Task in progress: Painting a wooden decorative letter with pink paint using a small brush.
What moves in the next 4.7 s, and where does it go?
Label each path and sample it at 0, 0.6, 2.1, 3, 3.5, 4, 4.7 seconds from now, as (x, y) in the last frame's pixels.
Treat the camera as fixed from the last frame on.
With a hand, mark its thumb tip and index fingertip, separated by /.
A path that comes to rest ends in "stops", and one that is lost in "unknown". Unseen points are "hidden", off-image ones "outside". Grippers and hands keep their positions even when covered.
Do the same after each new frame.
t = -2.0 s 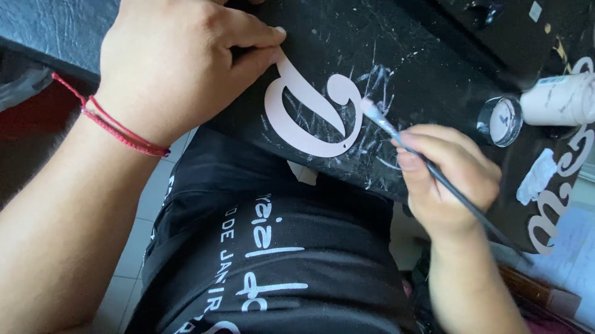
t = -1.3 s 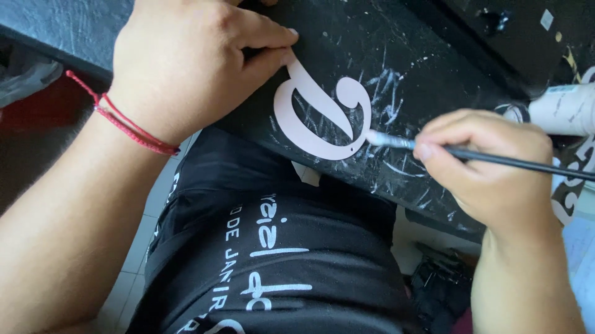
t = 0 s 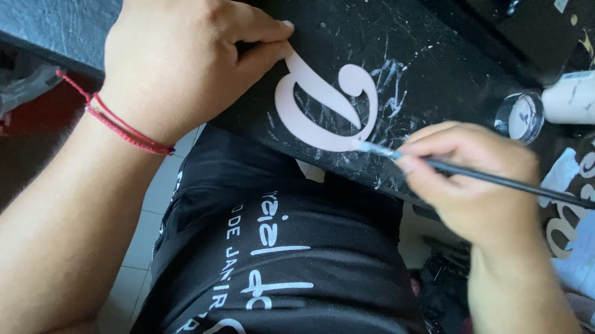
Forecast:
small black-handled paintbrush: (483, 177) (482, 135) (511, 84) (499, 32) (491, 12) (489, 5) outside
left hand: (279, 42)/(280, 23) (290, 50)/(281, 27) (296, 54)/(289, 29) (295, 56)/(287, 31) (291, 56)/(286, 34) stops
right hand: (396, 154)/(405, 153) (416, 132)/(416, 134) (434, 85)/(437, 89) (422, 58)/(430, 59) (417, 36)/(427, 37) (412, 34)/(419, 33) (383, 25)/(390, 22)

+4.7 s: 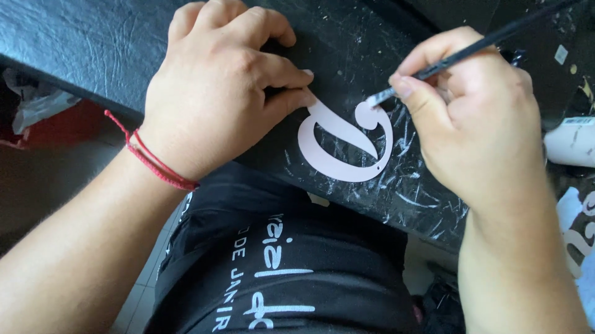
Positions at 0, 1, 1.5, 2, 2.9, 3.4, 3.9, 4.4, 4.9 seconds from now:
small black-handled paintbrush: (474, 48) (479, 114) (484, 118) (482, 130) (480, 205) outside outside outside outside
left hand: (312, 99)/(310, 78) (307, 82)/(312, 76) (303, 83)/(311, 75) (300, 86)/(310, 76) (301, 89)/(309, 88) (299, 92)/(306, 93) (300, 95)/(299, 88) (293, 96)/(298, 84) (279, 97)/(285, 81)
right hand: (401, 77)/(407, 76) (415, 101)/(423, 100) (423, 106)/(439, 112) (416, 123)/(433, 116) (495, 218)/(478, 210) unknown

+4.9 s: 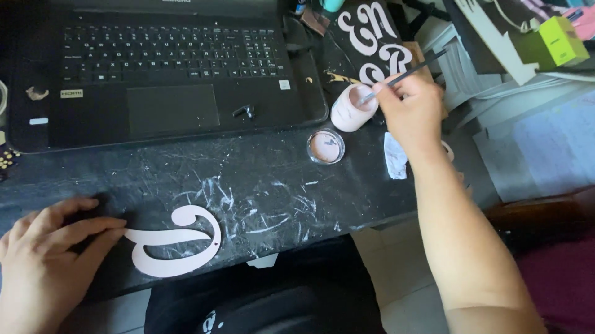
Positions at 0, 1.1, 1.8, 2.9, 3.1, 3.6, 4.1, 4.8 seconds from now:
small black-handled paintbrush: (402, 77) (202, 198) (201, 209) (183, 229) (181, 236) (176, 233) (176, 233) (179, 224)
left hand: (116, 232)/(114, 220) (115, 227)/(115, 225) (109, 228)/(109, 229) (103, 227)/(109, 229) (102, 227)/(108, 230) (100, 228)/(106, 233) stops
right hand: (377, 86)/(381, 88) (177, 206)/(190, 200) (184, 216)/(191, 210) (164, 231)/(177, 220) (165, 238)/(176, 227) (161, 235)/(175, 223) (159, 237)/(174, 226) (160, 228)/(177, 219)

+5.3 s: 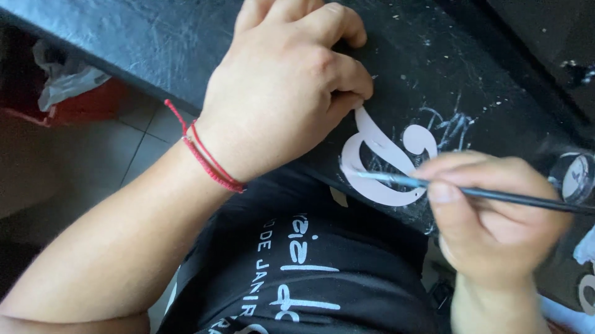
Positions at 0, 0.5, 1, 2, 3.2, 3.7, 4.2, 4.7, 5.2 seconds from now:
small black-handled paintbrush: (483, 193) (494, 186) (494, 173) (517, 165) (516, 171) (530, 188) (529, 186) (520, 172) (539, 200)
right hand: (438, 180)/(446, 177) (467, 173)/(477, 173) (464, 162)/(475, 159) (485, 156)/(491, 149) (452, 155)/(468, 149) (493, 179)/(504, 170) (475, 175)/(483, 168) (464, 156)/(475, 156) (481, 186)/(489, 182)

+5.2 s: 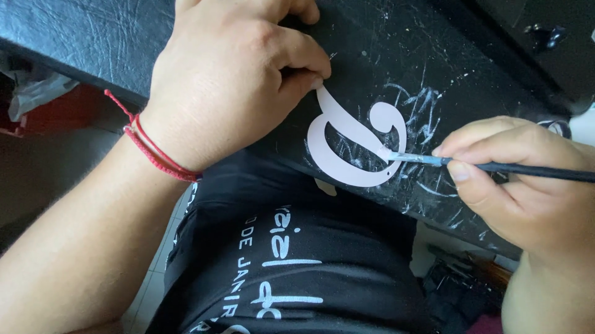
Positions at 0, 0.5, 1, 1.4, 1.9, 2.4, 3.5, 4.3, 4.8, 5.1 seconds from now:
small black-handled paintbrush: (502, 168) (481, 142) (486, 159) (466, 150) (499, 183) (482, 151) (509, 160) (513, 176) (530, 171) (514, 149)
left hand: (313, 69)/(320, 73) (315, 66)/(320, 71) (311, 72)/(319, 77) (312, 67)/(320, 74) (318, 69)/(325, 72) (319, 70)/(326, 69) (319, 67)/(326, 75) (326, 69)/(330, 74) (325, 75)/(320, 56) (315, 67)/(309, 68)
right hand: (447, 159)/(455, 154) (453, 124)/(458, 131) (463, 135)/(475, 150) (435, 123)/(447, 142) (468, 157)/(478, 173) (450, 123)/(447, 141) (478, 133)/(459, 158) (467, 145)/(481, 168) (503, 151)/(499, 159) (461, 129)/(478, 145)

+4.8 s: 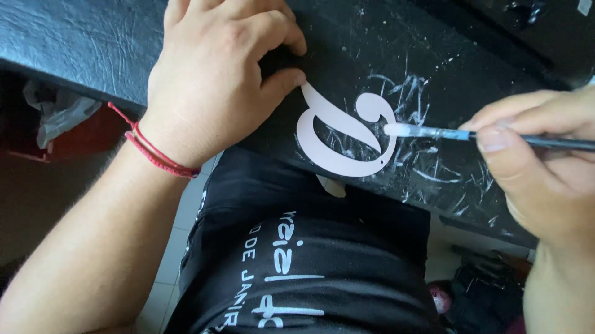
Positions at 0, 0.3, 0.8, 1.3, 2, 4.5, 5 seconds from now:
small black-handled paintbrush: (511, 139) (488, 118) (465, 73) (434, 57) (415, 29) hidden hidden
pink wooden script letter P: (346, 126) (346, 126) (346, 126) (346, 126) (346, 126) (342, 129) (372, 125)
left hand: (301, 69)/(294, 51) (290, 63)/(285, 64) (265, 136)/(271, 108) (268, 143)/(283, 121) (259, 142)/(282, 116) (280, 93)/(301, 63) (321, 129)/(315, 122)
right hand: (482, 123)/(480, 132) (435, 105)/(454, 119) (414, 58)/(422, 91) (376, 53)/(401, 68) (375, 14)/(394, 30) unknown

